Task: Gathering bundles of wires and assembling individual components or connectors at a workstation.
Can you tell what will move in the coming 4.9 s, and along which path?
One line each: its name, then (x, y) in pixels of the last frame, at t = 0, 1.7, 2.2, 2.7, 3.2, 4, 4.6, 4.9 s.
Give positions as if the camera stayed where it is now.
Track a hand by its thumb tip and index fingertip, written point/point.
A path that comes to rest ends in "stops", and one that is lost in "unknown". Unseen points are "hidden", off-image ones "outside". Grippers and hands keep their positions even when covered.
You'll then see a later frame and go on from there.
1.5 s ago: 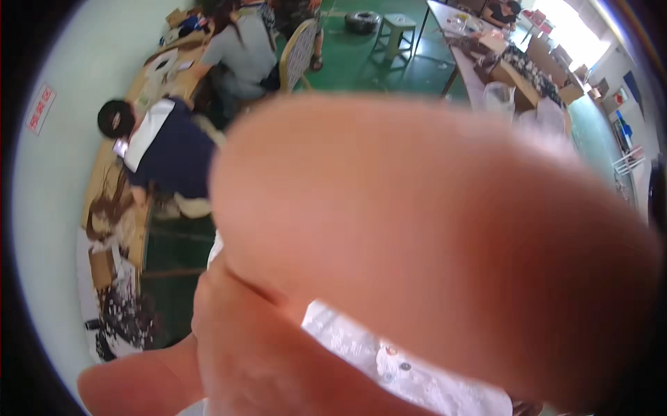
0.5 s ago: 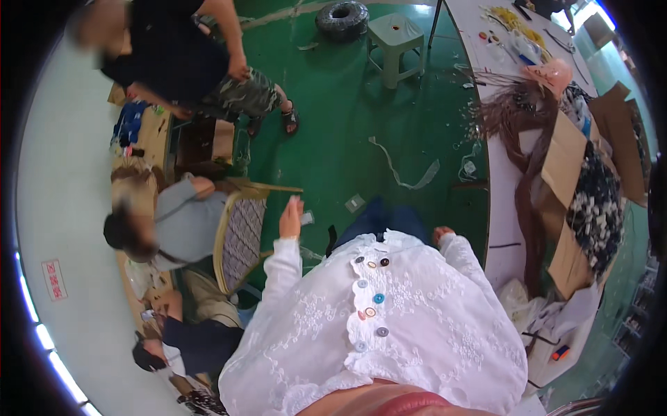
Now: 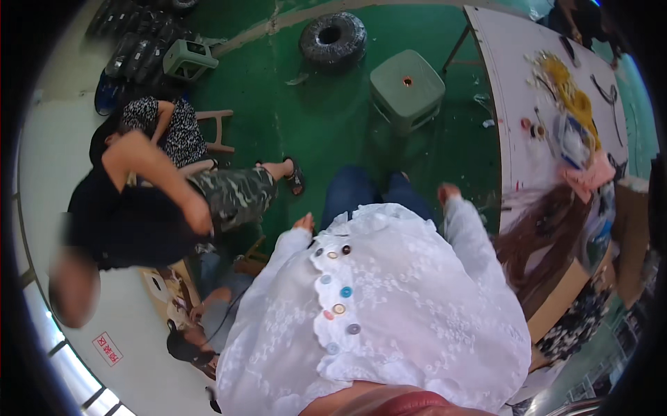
left hand: (316, 217)/(314, 222) outside unknown
right hand: (441, 193)/(439, 198) outside unknown

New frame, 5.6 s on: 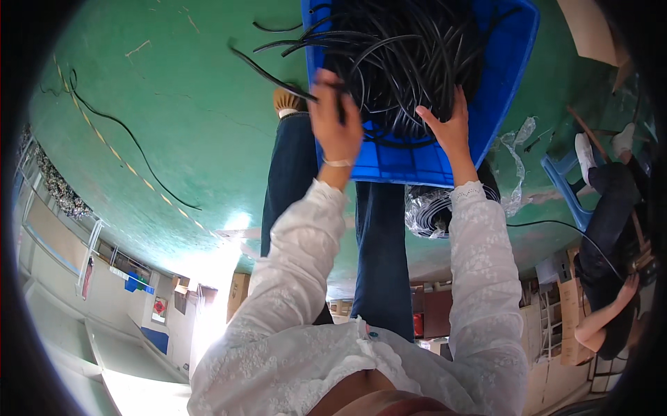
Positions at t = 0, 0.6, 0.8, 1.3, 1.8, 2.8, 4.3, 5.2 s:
bundle of black sleeving tubes: (401, 68) (407, 67) (404, 64) (463, 109) (548, 179) (570, 205) (563, 237) (449, 88)
left hand: (358, 101)/(330, 77) (411, 116)/(364, 64) (413, 113)/(380, 73) (450, 209)/(419, 136) (491, 322)/(455, 259) (479, 381)/(449, 342) (450, 397)/(436, 343) (444, 158)/(373, 105)
right hand: (418, 108)/(450, 81) (423, 90)/(446, 72) (401, 98)/(412, 84) (447, 183)/(459, 154) (533, 277)/(520, 225) (543, 331)/(537, 252) (528, 358)/(539, 292) (459, 120)/(445, 106)

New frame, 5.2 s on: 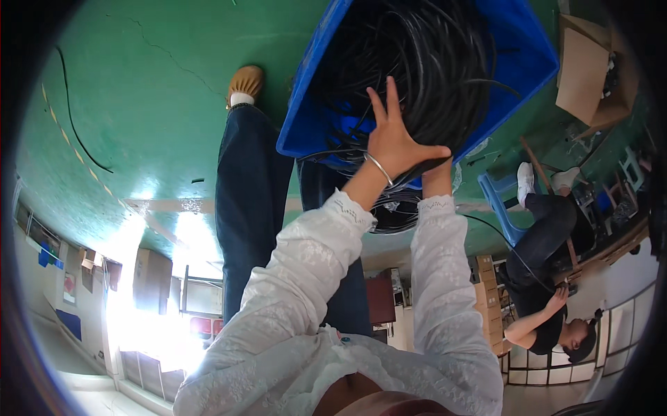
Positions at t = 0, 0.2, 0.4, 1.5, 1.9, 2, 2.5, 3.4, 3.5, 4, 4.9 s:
bundle of black sleeving tubes: (438, 88) (427, 95) (421, 95) (407, 156) (380, 147) (395, 179) outside (396, 369) (405, 366) (469, 351) (587, 306)
left hand: (445, 157)/(379, 77) (427, 144)/(363, 82) (418, 133)/(366, 89) (411, 223)/(394, 170) (379, 201)/(364, 158) (385, 257)/(366, 191) outside (387, 381)/(395, 368) (397, 376)/(404, 364) (464, 359)/(467, 350) (583, 311)/(587, 305)
right hand: (456, 123)/(439, 105) (443, 111)/(425, 95) (440, 111)/(421, 96) (425, 164)/(412, 153) (395, 160)/(379, 155) (407, 204)/(395, 186) outside/(463, 399) (386, 375)/(390, 365) (396, 371)/(401, 361) (463, 356)/(467, 349) (585, 310)/(588, 304)

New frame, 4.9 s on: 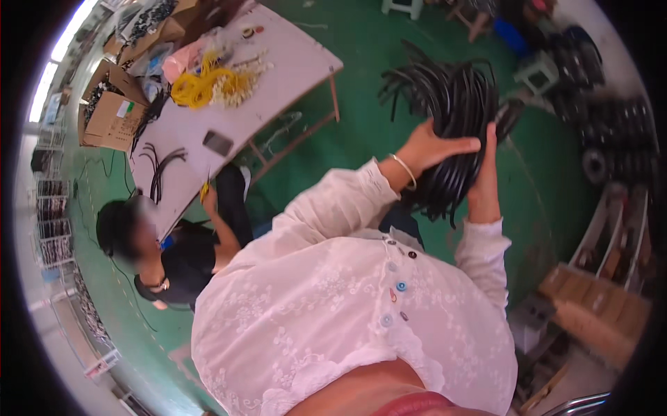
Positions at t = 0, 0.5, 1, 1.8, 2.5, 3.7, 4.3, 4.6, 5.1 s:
bundle of black sleeving tubes: (456, 123) outside outside outside outside outside outside outside outside
left hand: (473, 144)/(463, 123) outside outside outside outside outside outside outside outside
right hand: (490, 126)/(459, 119) outside outside outside outside outside outside outside outside

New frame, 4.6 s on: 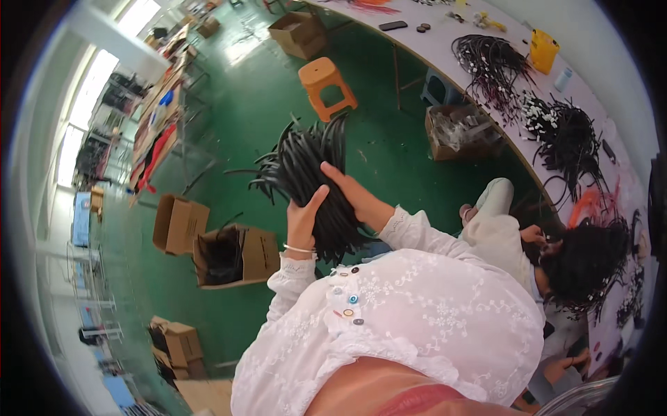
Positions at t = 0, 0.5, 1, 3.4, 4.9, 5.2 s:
bundle of black sleeving tubes: (313, 182) (357, 31) outside (423, 11) stops
red wire harness with black end: hidden hidden hidden outside (348, 18) (351, 18)
left hand: (324, 189)/(316, 178) (363, 19)/(360, 20) outside (274, 11)/(276, 9) (327, 27)/(327, 28) (335, 28)/(337, 28)
right hand: (325, 165)/(312, 170) (368, 11)/(356, 16) outside (338, 10)/(345, 8) (369, 19)/(369, 17) (368, 15)/(366, 14)

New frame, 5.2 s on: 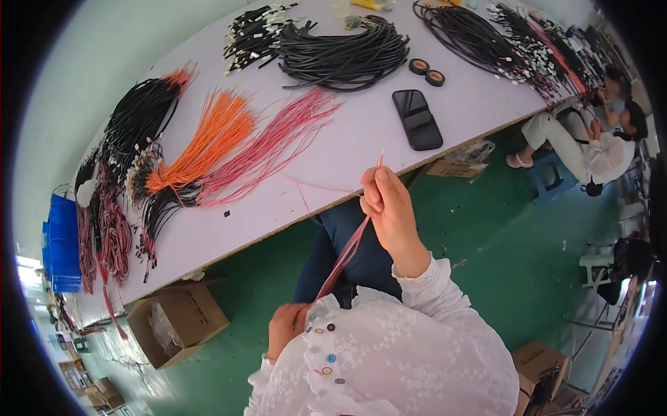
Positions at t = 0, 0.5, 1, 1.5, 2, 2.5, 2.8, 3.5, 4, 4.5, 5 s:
red wire harness with black end: (349, 248) (378, 241) (372, 233) (364, 236) (364, 224) (374, 197) (403, 170) (428, 188) (325, 294) (339, 270) (342, 259)
single black sleeving tube: hidden hidden hidden hidden hidden hidden hidden (387, 192) (333, 264) (320, 278) (320, 267)
left hand: (305, 308)/(306, 303) (379, 215)/(387, 200) (376, 209)/(380, 201) (370, 209)/(373, 202) (367, 200)/(372, 188) (374, 174)/(382, 173) (370, 59)/(368, 51) (328, 237)/(331, 222) (331, 247)/(347, 235) (320, 280)/(334, 263) (322, 271)/(336, 253)
right hand: (382, 172)/(363, 181) (395, 210)/(379, 218) (386, 216)/(375, 217) (381, 217)/(370, 224) (380, 201)/(370, 200) (391, 185)/(390, 178) (423, 160)/(422, 157) (435, 167)/(425, 175) (335, 289)/(332, 285) (365, 263)/(363, 261) (362, 260)/(356, 256)

